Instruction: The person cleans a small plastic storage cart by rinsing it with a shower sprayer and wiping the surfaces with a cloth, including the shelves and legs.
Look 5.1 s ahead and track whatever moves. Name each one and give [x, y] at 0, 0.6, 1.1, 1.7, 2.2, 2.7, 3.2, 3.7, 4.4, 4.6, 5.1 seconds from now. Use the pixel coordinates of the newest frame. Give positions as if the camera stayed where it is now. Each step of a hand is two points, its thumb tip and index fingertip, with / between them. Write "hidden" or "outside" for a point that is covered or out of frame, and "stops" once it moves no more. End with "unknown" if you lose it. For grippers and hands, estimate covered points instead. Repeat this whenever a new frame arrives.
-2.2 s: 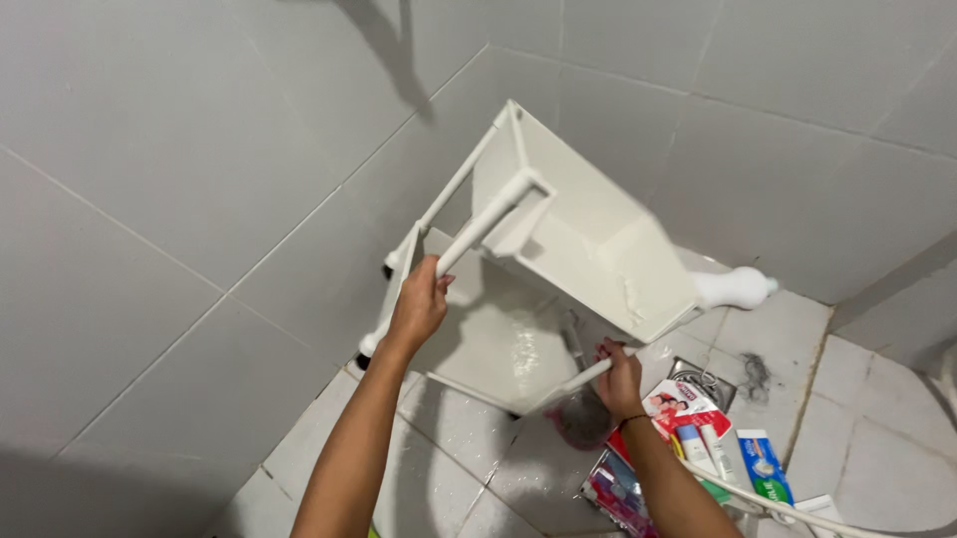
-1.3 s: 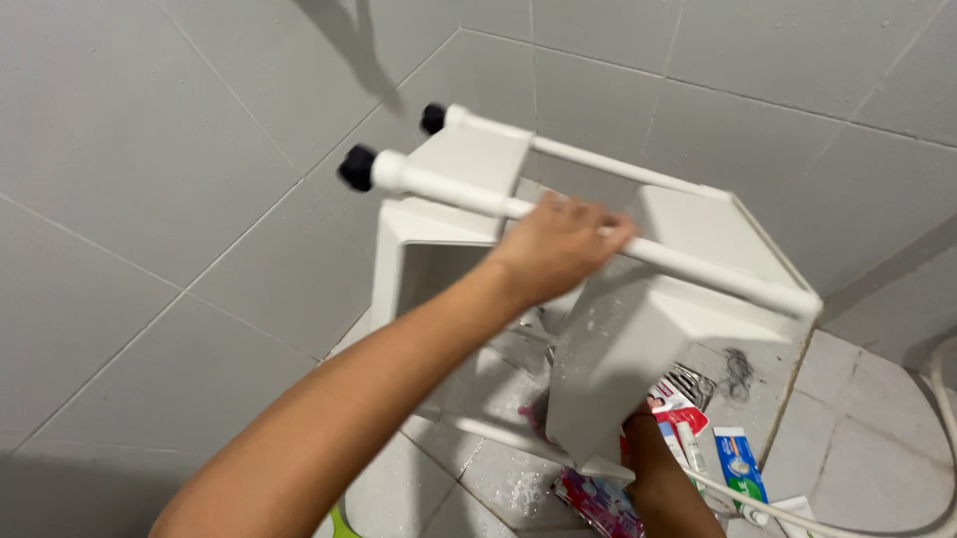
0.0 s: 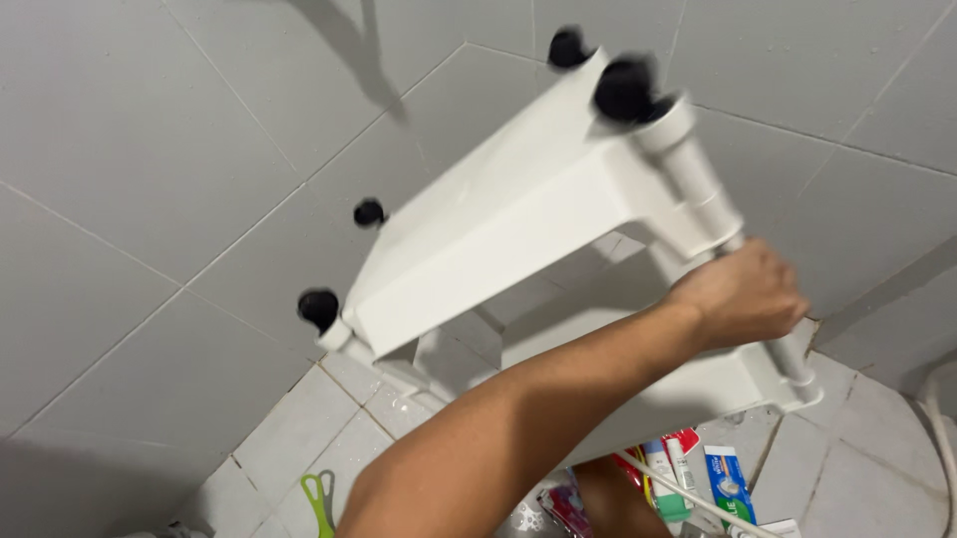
white plastic storage cart: [561, 269] [600, 226] [598, 235] [554, 275] [461, 271] [425, 291] [418, 304] [418, 316] [448, 310] [445, 314] [460, 318]
small white cloth: hidden hidden hidden hidden hidden hidden [633, 270] [618, 305] [658, 292] [666, 305] [685, 338]
left hand: [763, 304]/[774, 291] [760, 359]/[767, 350] [753, 362]/[745, 366] [670, 354]/[693, 337] [348, 327]/[338, 312] [333, 373]/[325, 364] [374, 398]/[375, 394] [381, 405]/[381, 405] [409, 423]/[391, 414] [404, 434]/[388, 428] [388, 446]/[377, 431]
right hand: [544, 372]/[542, 357] [678, 320]/[683, 305] [625, 335]/[633, 319] [581, 327]/[590, 309] [577, 289]/[587, 268] [548, 241]/[546, 229] [632, 305]/[627, 299] [625, 310]/[631, 302] [677, 261]/[662, 277] [684, 263]/[674, 277] [706, 311]/[706, 303]

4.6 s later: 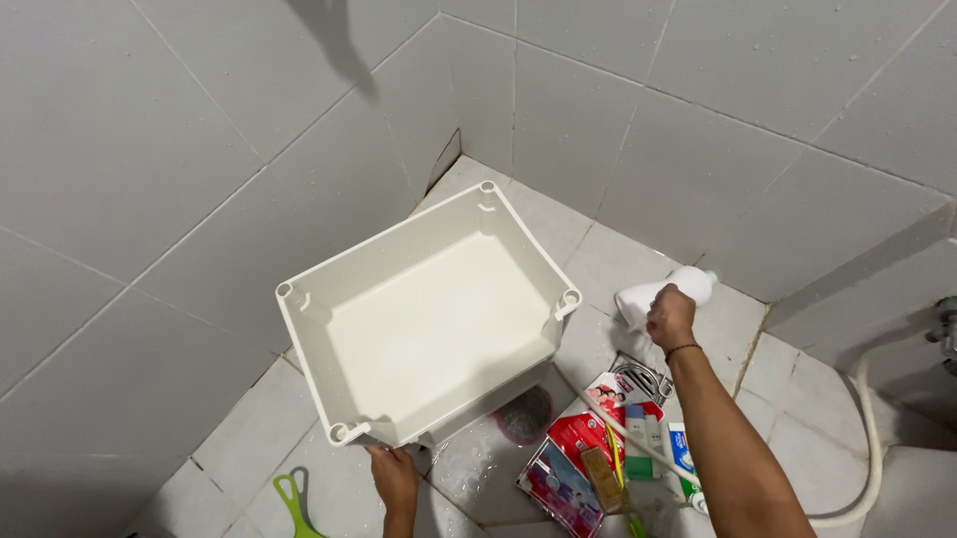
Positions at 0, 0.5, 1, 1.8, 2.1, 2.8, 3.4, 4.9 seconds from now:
small white cloth: [653, 317] [673, 354] [594, 339] [463, 314] [470, 323] [360, 323] [372, 375] [513, 351]
left hand: [395, 445]/[379, 438] [379, 456]/[366, 441] [313, 320]/[309, 330] [339, 379]/[308, 344] [334, 379]/[307, 344] [334, 374]/[314, 346] [336, 355]/[322, 337] [341, 341]/[328, 313]
right hand: [670, 275]/[661, 288] [692, 327]/[693, 319] [718, 199]/[728, 224] [478, 326]/[476, 290] [457, 357]/[475, 317] [376, 345]/[364, 319] [403, 364]/[392, 337] [527, 387]/[509, 353]

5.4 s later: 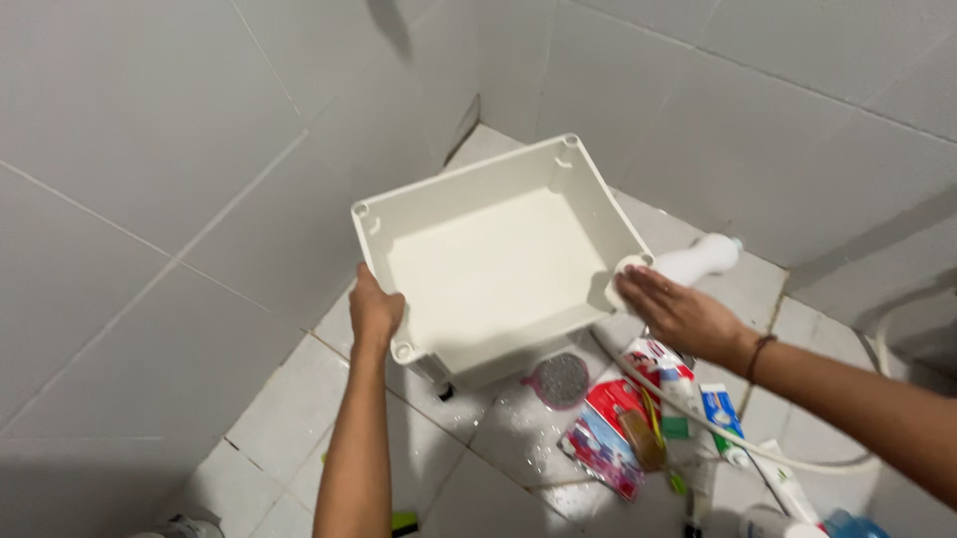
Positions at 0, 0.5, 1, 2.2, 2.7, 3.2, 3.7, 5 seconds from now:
white plastic storage cart: [498, 262] [490, 266] [499, 272] [517, 256] [519, 251] [520, 248] [561, 248] [581, 249]
small white cloth: [624, 281] [608, 297] [675, 253] [624, 221] [631, 252] [640, 255] [613, 316] hidden
left hand: [391, 298]/[379, 272] [381, 287]/[372, 261] [384, 283]/[378, 254] [593, 372]/[566, 319] [583, 373]/[571, 327] [574, 378]/[571, 335] [503, 373]/[506, 312] [551, 348]/[523, 337]
right hand: [667, 301]/[626, 291] [638, 296]/[632, 287] [681, 281]/[684, 244] [626, 257]/[644, 261] [643, 258]/[630, 257] [653, 248]/[643, 254] [615, 323]/[624, 317] [610, 353]/[636, 354]

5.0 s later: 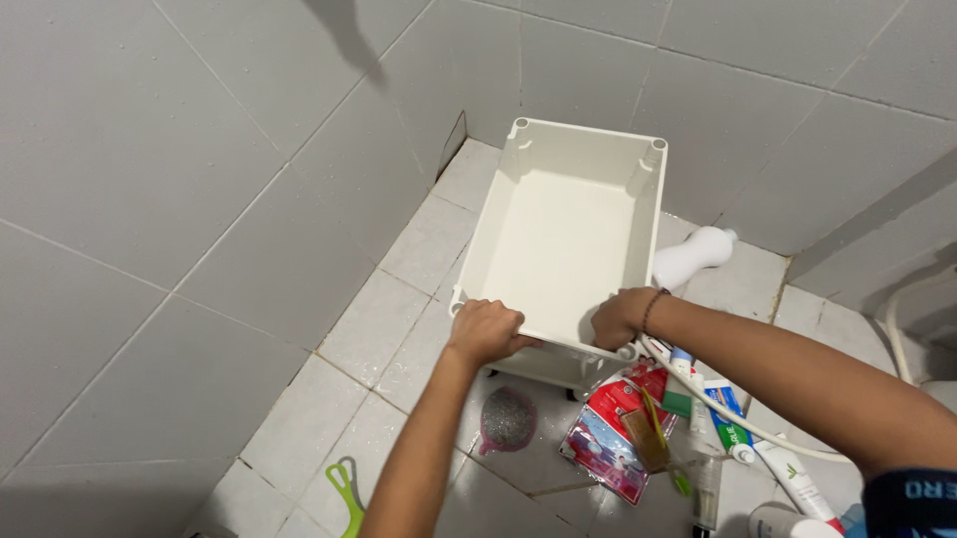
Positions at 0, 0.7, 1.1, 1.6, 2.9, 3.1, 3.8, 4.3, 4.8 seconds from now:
white plastic storage cart: [561, 247] [546, 262] [555, 250] [561, 246] [569, 214] [563, 214] [549, 217] [535, 219] [529, 217]
small white cloth: hidden [595, 210] [636, 337] [636, 223] hidden hidden [641, 220] [673, 220] [631, 250]
left hand: [538, 345]/[510, 336] [546, 366]/[525, 366] [543, 355]/[522, 349] [543, 348]/[511, 339] [596, 259]/[588, 262] [582, 257]/[576, 262] [562, 263]/[556, 270] [528, 260]/[514, 274] [610, 240]/[585, 247]
right hand: [598, 347]/[625, 347] [610, 232]/[605, 207] [622, 309]/[642, 329] [634, 217]/[634, 225] [550, 310]/[554, 291] [519, 346]/[536, 315] [619, 234]/[647, 216] [662, 241]/[663, 226] [633, 250]/[645, 235]

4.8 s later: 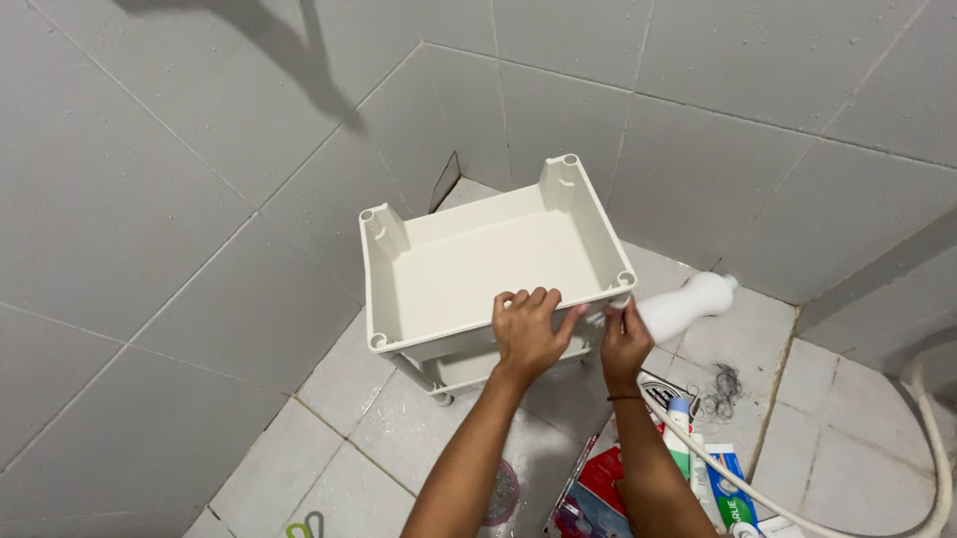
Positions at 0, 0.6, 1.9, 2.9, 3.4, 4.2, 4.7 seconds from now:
white plastic storage cart: [493, 276] [491, 277] [519, 284] [535, 318] [534, 329] [543, 316] [541, 312]
small white cloth: [610, 308] [597, 304] hidden [474, 378] [529, 249] [598, 285] [499, 274]
left hand: [578, 304]/[555, 308] [481, 294]/[445, 277] [459, 316]/[433, 290] [450, 307]/[449, 270] [459, 290]/[467, 253] [463, 280]/[470, 244] [460, 280]/[464, 242]
right hand: [612, 308]/[625, 291] [602, 333]/[598, 318] [518, 396]/[532, 412] [476, 410]/[464, 382] [512, 274]/[515, 246] [583, 316]/[595, 278] [491, 307]/[489, 268]

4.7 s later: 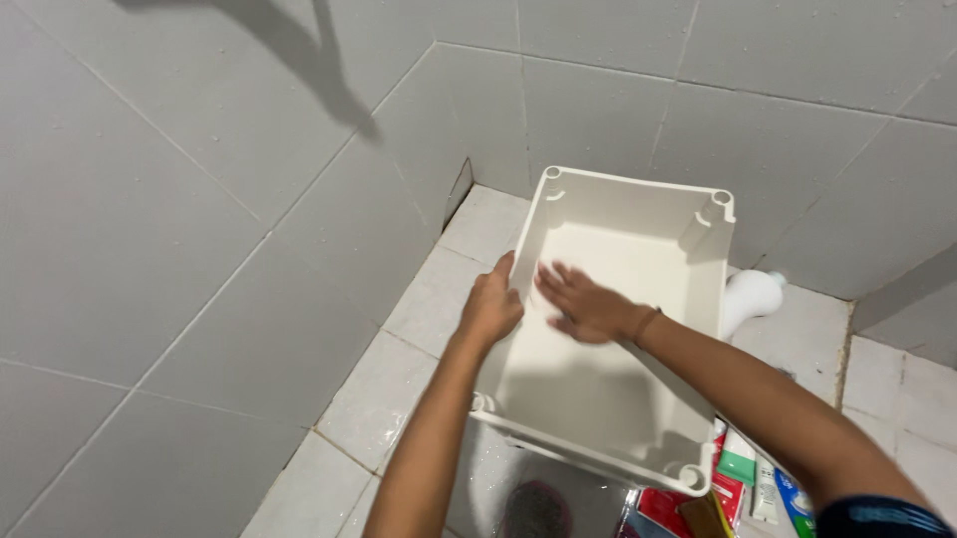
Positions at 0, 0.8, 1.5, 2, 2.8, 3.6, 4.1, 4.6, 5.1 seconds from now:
white plastic storage cart: [610, 326] [593, 334] [535, 305] [509, 297] [499, 295] [520, 306] [525, 297] [520, 317] [543, 311]
small white cloth: [550, 284] [885, 315] [791, 369] [746, 396] [755, 352] [575, 357] [505, 357] [515, 326] [617, 324]
left hand: [512, 294]/[512, 251] [650, 381]/[620, 323] [539, 409]/[534, 380] [492, 387]/[458, 318] [476, 441]/[455, 425] [537, 391]/[531, 379] [549, 404]/[532, 358] [564, 411]/[541, 357] [567, 403]/[551, 373]
right hand: [546, 323]/[538, 278] [929, 299]/[887, 278] [893, 200]/[903, 220] [756, 362]/[733, 353] [778, 336]/[778, 352] [574, 367]/[572, 344] [507, 390]/[488, 362] [506, 355]/[521, 296] [612, 335]/[609, 305]

